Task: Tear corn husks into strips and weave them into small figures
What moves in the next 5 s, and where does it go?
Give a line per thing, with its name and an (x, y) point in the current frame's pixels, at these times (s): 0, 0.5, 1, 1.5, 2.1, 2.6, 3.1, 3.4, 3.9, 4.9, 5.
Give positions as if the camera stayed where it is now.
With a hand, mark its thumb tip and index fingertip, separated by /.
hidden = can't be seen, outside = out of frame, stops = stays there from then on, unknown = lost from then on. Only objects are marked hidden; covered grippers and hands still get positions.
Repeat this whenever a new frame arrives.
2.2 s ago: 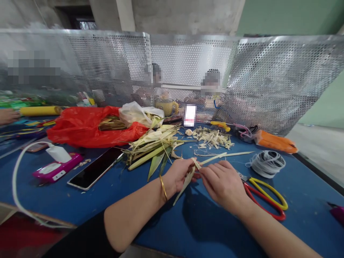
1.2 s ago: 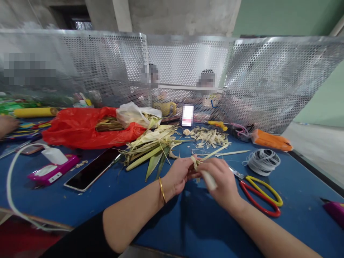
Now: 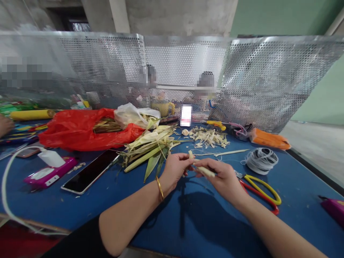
woven corn husk strip figure: (192, 161) (203, 166) (189, 157) (191, 158) (195, 158) (197, 159) (197, 160) (198, 162) (200, 166) (205, 177) (206, 178)
left hand: (198, 161)/(197, 161) (208, 170)/(206, 175) (194, 156)/(191, 159) (196, 159)/(195, 161) (199, 158)/(198, 163) (198, 161)/(194, 160) (200, 163)/(199, 164) (201, 164)/(200, 167) (202, 168)/(203, 174) (212, 184)/(205, 192) (212, 184)/(206, 192)
right hand: (200, 166)/(194, 165) (206, 160)/(210, 170) (197, 170)/(199, 163) (197, 170)/(199, 177) (214, 152)/(211, 152) (204, 161)/(209, 175) (202, 164)/(207, 178) (204, 164)/(206, 177) (203, 164)/(205, 171) (210, 152)/(211, 161) (211, 152)/(210, 160)

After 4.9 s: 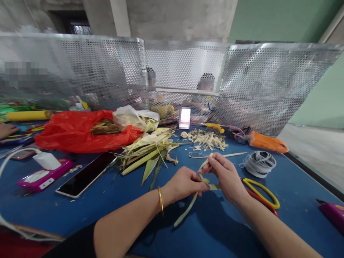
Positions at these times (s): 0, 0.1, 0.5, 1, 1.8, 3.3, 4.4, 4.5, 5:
woven corn husk strip figure: (204, 181) (205, 182) (194, 169) (194, 168) (192, 163) (201, 181) (194, 163) (193, 162) (191, 160)
left hand: (211, 188)/(204, 196) (210, 188)/(204, 196) (200, 171)/(199, 178) (201, 171)/(197, 177) (200, 164)/(196, 165) (209, 176)/(202, 188) (202, 166)/(199, 167) (203, 167)/(198, 168) (196, 165)/(195, 164)
right hand: (208, 156)/(209, 164) (209, 155)/(208, 164) (204, 166)/(206, 172) (194, 184)/(191, 184) (196, 184)/(191, 179) (203, 163)/(203, 166) (194, 182)/(190, 183) (194, 183)/(193, 187) (201, 165)/(200, 158)

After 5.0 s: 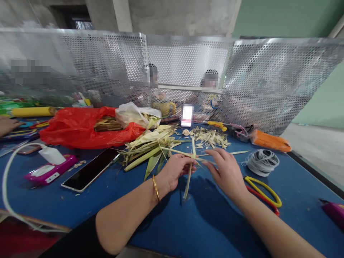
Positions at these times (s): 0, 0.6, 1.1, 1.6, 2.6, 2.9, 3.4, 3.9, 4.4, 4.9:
woven corn husk strip figure: (193, 158) (201, 166) (202, 172) (207, 184) (197, 162) (197, 158) (203, 159) (201, 165) (199, 164) (202, 174)
left hand: (198, 162)/(197, 161) (203, 159)/(200, 170) (206, 172)/(207, 177) (216, 184)/(213, 194) (198, 159)/(198, 165) (198, 159)/(203, 159) (191, 153)/(196, 152) (205, 164)/(203, 169) (201, 161)/(202, 163) (207, 170)/(206, 177)
right hand: (204, 162)/(203, 155) (207, 156)/(204, 163) (210, 154)/(211, 161) (197, 169)/(199, 173) (202, 166)/(204, 175) (206, 160)/(202, 158) (208, 162)/(208, 166) (206, 164)/(205, 169) (206, 162)/(204, 167) (207, 159)/(204, 162)

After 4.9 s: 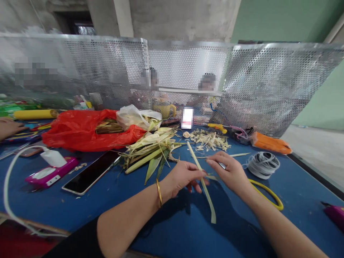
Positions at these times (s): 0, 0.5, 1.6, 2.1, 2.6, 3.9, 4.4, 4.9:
woven corn husk strip figure: (203, 176) (197, 171) (197, 163) (199, 166) (191, 161) (194, 160) (196, 161) (198, 163)
left hand: (208, 173)/(207, 179) (200, 170)/(204, 175) (207, 168)/(203, 168) (206, 170)/(206, 166) (196, 162)/(194, 162) (201, 164)/(199, 164) (200, 164)/(200, 166) (202, 165)/(202, 167)
right hand: (208, 162)/(205, 165) (205, 169)/(205, 172) (193, 184)/(191, 186) (204, 163)/(207, 170) (201, 171)/(191, 168) (201, 172)/(199, 175) (212, 158)/(212, 159) (213, 156)/(211, 158)

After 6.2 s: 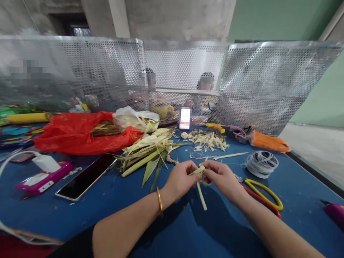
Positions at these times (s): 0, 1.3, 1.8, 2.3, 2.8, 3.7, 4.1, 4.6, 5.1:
woven corn husk strip figure: (199, 172) (204, 181) (196, 172) (194, 166) (195, 163) (193, 165) (198, 173) (200, 179) (206, 191)
left hand: (202, 176)/(199, 176) (211, 188)/(208, 194) (201, 175)/(202, 181) (202, 170)/(195, 177) (202, 168)/(198, 173) (201, 164)/(196, 170) (205, 170)/(200, 178) (206, 178)/(202, 185) (214, 187)/(211, 198)
right hand: (202, 172)/(200, 173) (206, 160)/(207, 167) (203, 169)/(207, 175) (190, 190)/(188, 187) (196, 178)/(193, 179) (199, 171)/(201, 178) (204, 161)/(202, 173) (208, 159)/(210, 167) (198, 174)/(201, 180)

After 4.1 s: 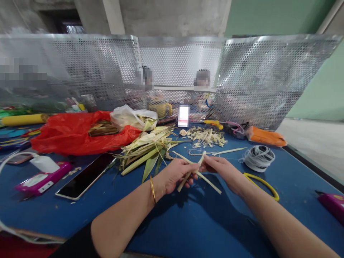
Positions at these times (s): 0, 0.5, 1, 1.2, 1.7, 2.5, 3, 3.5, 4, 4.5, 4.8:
woven corn husk strip figure: (196, 168) (199, 174) (205, 186) (205, 184) (194, 161) (192, 159) (191, 157) (191, 159) (198, 169) (201, 179) (204, 181)
left hand: (203, 165)/(198, 173) (204, 172)/(200, 180) (212, 181)/(209, 192) (211, 181)/(212, 192) (194, 156)/(197, 164) (201, 163)/(195, 160) (197, 161)/(196, 159) (198, 158)/(191, 164) (204, 166)/(200, 174) (207, 174)/(206, 186) (208, 181)/(201, 192)
right hand: (202, 156)/(201, 168) (206, 155)/(208, 162) (196, 169)/(200, 175) (201, 162)/(204, 169) (204, 167)/(198, 166) (196, 181)/(192, 187) (200, 162)/(199, 160) (199, 164)/(205, 176) (201, 158)/(201, 166) (208, 154)/(206, 149) (199, 164)/(201, 173)

